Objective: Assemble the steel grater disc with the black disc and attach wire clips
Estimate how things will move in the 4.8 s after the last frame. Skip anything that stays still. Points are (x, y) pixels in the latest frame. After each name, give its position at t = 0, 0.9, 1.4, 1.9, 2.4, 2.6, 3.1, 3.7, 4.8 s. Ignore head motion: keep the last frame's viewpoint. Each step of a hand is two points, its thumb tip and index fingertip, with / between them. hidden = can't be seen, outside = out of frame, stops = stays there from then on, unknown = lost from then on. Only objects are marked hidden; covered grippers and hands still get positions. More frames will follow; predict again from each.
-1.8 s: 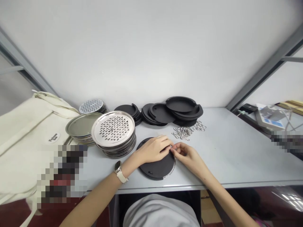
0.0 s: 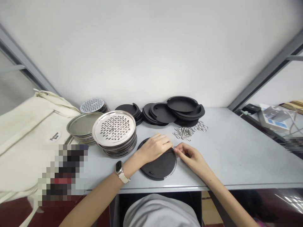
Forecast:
left hand: (171, 147)/(169, 149) (172, 149)/(173, 147) (170, 146)/(169, 148) (173, 155)/(172, 150) (173, 154)/(175, 150) (173, 153)/(176, 152) stops
right hand: (175, 149)/(177, 154) (176, 151)/(175, 148) (176, 149)/(184, 158) (175, 150)/(181, 160) (175, 151)/(178, 160) (175, 151)/(177, 159) (176, 152)/(173, 158) stops

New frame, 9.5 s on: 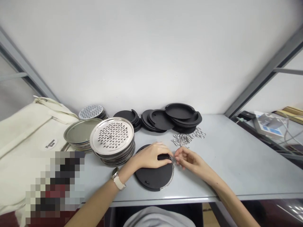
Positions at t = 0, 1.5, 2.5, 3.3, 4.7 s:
left hand: (171, 162)/(175, 159) (170, 154)/(171, 154) (177, 151)/(178, 153) (165, 163)/(164, 160) (168, 161)/(161, 161)
right hand: (176, 158)/(176, 159) (172, 160)/(174, 162) (180, 166)/(179, 164) (174, 159)/(180, 168) (173, 159)/(175, 167)

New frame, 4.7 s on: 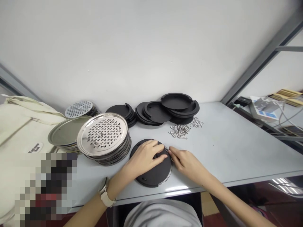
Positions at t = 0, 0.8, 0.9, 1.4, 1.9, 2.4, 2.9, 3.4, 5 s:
metal wire clip: (168, 150) (167, 150) (167, 150) (168, 152) (169, 152) (170, 152) (170, 153) (170, 154) (170, 157)
left hand: (165, 155)/(159, 156) (165, 156)/(159, 157) (165, 156)/(159, 157) (165, 155)/(158, 156) (166, 156)/(162, 151) (173, 150)/(170, 151) (171, 150)/(171, 151) (170, 150)/(170, 150) unknown
right hand: (171, 152)/(173, 160) (171, 153)/(173, 160) (170, 153)/(172, 160) (171, 154)/(176, 164) (171, 154)/(176, 164) (172, 155)/(174, 164) (172, 156)/(171, 156) (172, 155)/(169, 152) (173, 158)/(166, 152)

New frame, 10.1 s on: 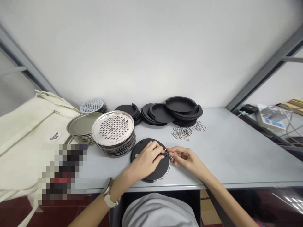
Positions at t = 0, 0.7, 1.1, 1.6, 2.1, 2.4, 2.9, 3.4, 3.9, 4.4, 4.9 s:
right hand: (171, 154)/(165, 152) (170, 155)/(165, 151) (171, 155)/(165, 152) (170, 155)/(165, 153) (171, 155)/(166, 151) (170, 158)/(166, 151) (172, 156)/(168, 152) (174, 159)/(178, 162) (174, 154)/(171, 150) (171, 156)/(175, 163) (170, 157)/(174, 161)

